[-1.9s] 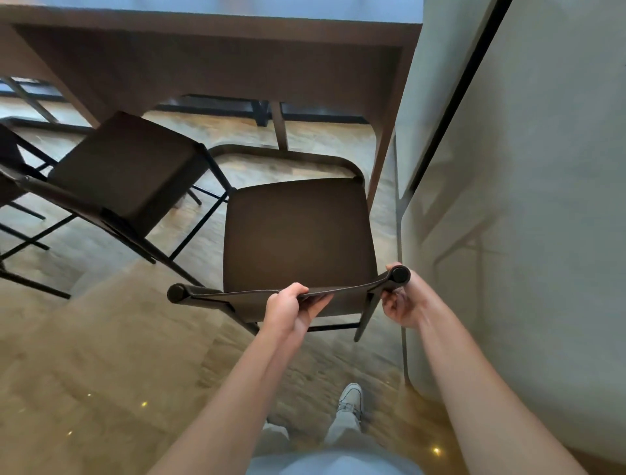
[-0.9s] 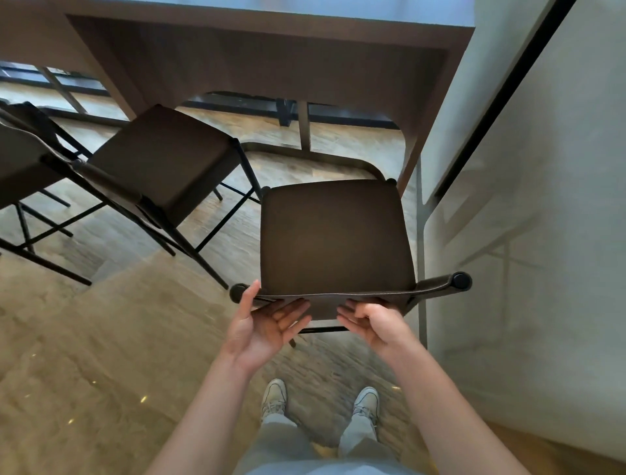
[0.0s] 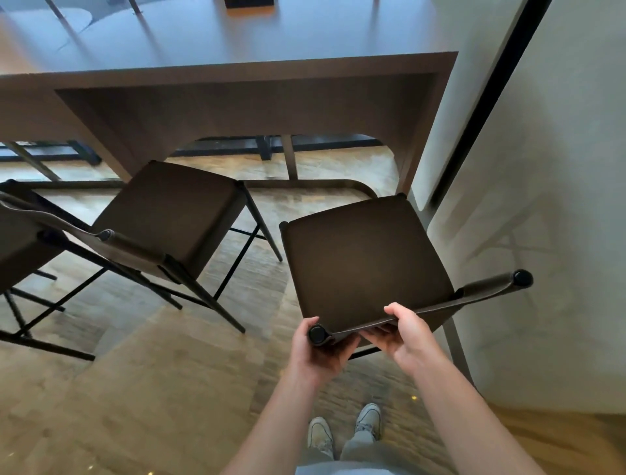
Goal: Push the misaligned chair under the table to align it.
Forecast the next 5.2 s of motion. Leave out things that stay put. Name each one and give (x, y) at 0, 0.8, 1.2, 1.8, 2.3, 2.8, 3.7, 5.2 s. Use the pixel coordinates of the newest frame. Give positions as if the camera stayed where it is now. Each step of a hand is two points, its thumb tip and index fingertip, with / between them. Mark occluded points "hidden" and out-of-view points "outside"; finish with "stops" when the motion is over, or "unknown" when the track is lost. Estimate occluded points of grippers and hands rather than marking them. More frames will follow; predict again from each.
dark brown bar chair: (367, 266) (304, 213) (275, 190) (269, 191) (268, 191) (283, 195) (299, 200) (380, 160)
left hand: (331, 316)/(349, 317) (258, 236)/(272, 234) (225, 202)/(236, 205) (212, 199)/(231, 211) (199, 197)/(225, 212) (243, 202)/(259, 218) (279, 232)/(285, 231) (401, 187)/(403, 180)
right hand: (379, 310)/(373, 308) (288, 253)/(283, 244) (247, 221)/(249, 215) (239, 215)/(242, 218) (275, 214)/(274, 225) (339, 232)/(318, 245) (337, 247)/(337, 257) (439, 180)/(439, 189)

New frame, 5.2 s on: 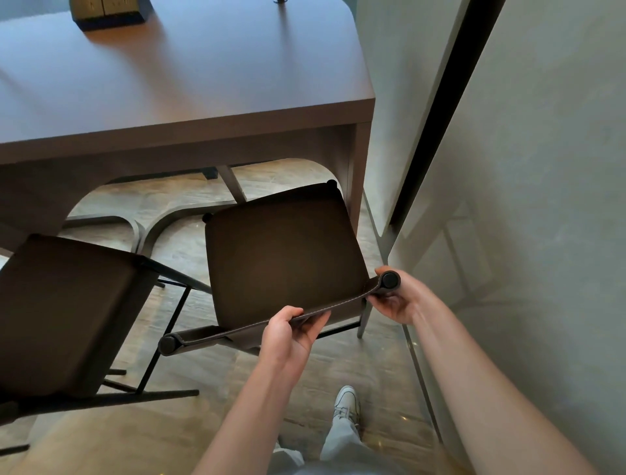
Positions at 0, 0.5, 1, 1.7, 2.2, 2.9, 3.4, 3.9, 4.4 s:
dark brown bar chair: (284, 261) (280, 263) (249, 268) (241, 266) (221, 245) (169, 210) (169, 206) (170, 207) (180, 207)
left hand: (309, 309)/(309, 303) (285, 311)/(291, 317) (184, 316)/(233, 326) (200, 318)/(224, 323) (180, 290)/(204, 287) (126, 238)/(150, 243) (129, 240)/(152, 247) (110, 235)/(144, 248) (93, 245)/(142, 249)
right hand: (368, 275)/(370, 283) (387, 280)/(364, 296) (299, 310)/(292, 310) (261, 304)/(263, 304) (238, 286)/(233, 279) (161, 258)/(158, 250) (161, 250)/(155, 240) (178, 237)/(192, 244) (268, 239)/(249, 251)

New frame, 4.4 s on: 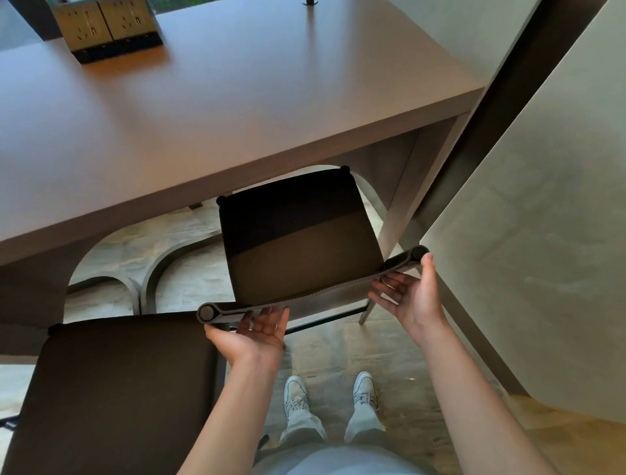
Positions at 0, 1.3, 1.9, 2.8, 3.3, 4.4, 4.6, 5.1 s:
dark brown bar chair: (298, 243) (303, 240) (311, 229) (314, 227) (308, 233) stops
left hand: (213, 314)/(256, 302) (323, 284)/(324, 276) (348, 257)/(353, 251) (312, 265)/(319, 269) (229, 236)/(235, 205) outside/(123, 125) outside/(93, 140) outside
right hand: (424, 252)/(382, 270) (406, 238)/(395, 253) (423, 197)/(411, 223) (387, 240)/(378, 244) (372, 203)/(350, 192) (325, 205)/(312, 154) (309, 217)/(290, 153) (150, 305)/(152, 249)

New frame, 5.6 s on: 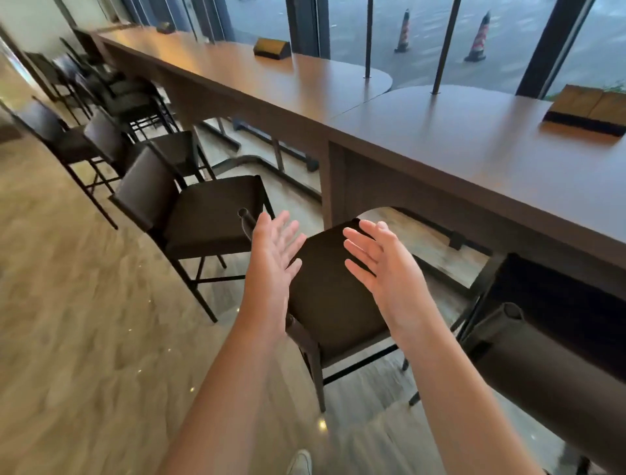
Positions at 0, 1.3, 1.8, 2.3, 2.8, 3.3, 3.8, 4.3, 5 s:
dark brown bar chair: (331, 294) (331, 294) (331, 278) (330, 277) (334, 276) (357, 268) (383, 260) (385, 263) (378, 256)
left hand: (265, 214)/(292, 206) (254, 254)/(255, 259) (272, 275)/(271, 283) (269, 279)/(267, 284) (274, 279)/(282, 283) (316, 283)/(326, 288) (365, 280)/(373, 283) (369, 270)/(366, 281) (317, 235)/(325, 250)
right hand: (372, 224)/(358, 219) (314, 313)/(316, 317) (304, 325)/(306, 338) (300, 316)/(294, 326) (302, 313)/(302, 319) (361, 304)/(363, 310) (415, 294)/(415, 300) (432, 312)/(414, 313) (351, 258)/(346, 264)

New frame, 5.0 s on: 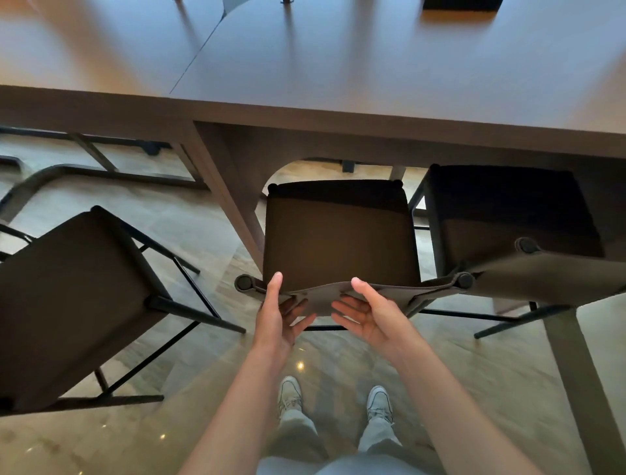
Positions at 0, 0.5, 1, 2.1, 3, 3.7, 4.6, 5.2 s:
dark brown bar chair: (339, 241) (316, 242) (327, 241) (293, 186) (301, 188) (322, 191) (326, 192) (306, 203)
left hand: (281, 274)/(296, 281) (234, 266)/(274, 278) (248, 265)/(286, 272) (235, 196)/(252, 196) (259, 216)/(267, 217) (302, 224)/(309, 220) (281, 221)/(289, 222) (242, 125)/(249, 113)
right hand: (348, 281)/(341, 289) (317, 266)/(301, 278) (333, 262)/(325, 277) (281, 224)/(281, 213) (340, 212)/(340, 223) (377, 226)/(375, 225) (354, 227)/(352, 227) (342, 154)/(336, 149)

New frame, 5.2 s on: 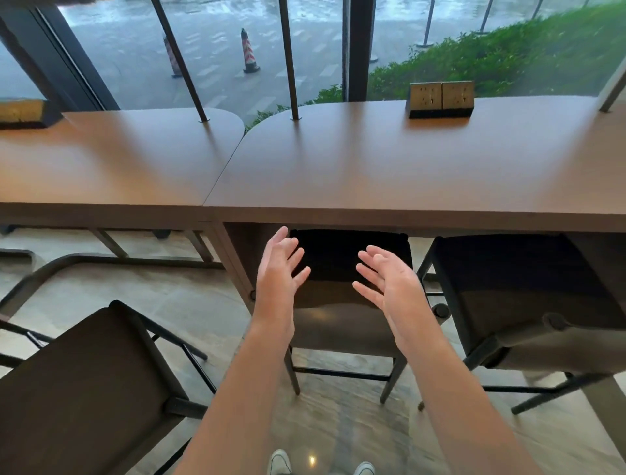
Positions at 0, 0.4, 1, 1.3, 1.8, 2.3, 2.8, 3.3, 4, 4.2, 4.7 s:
left hand: (286, 239)/(289, 225) (211, 209)/(231, 192) outside/(2, 240) outside unknown
right hand: (376, 256)/(367, 248) (324, 213)/(314, 208) (114, 234)/(122, 226) (3, 271)/(15, 262) outside unknown

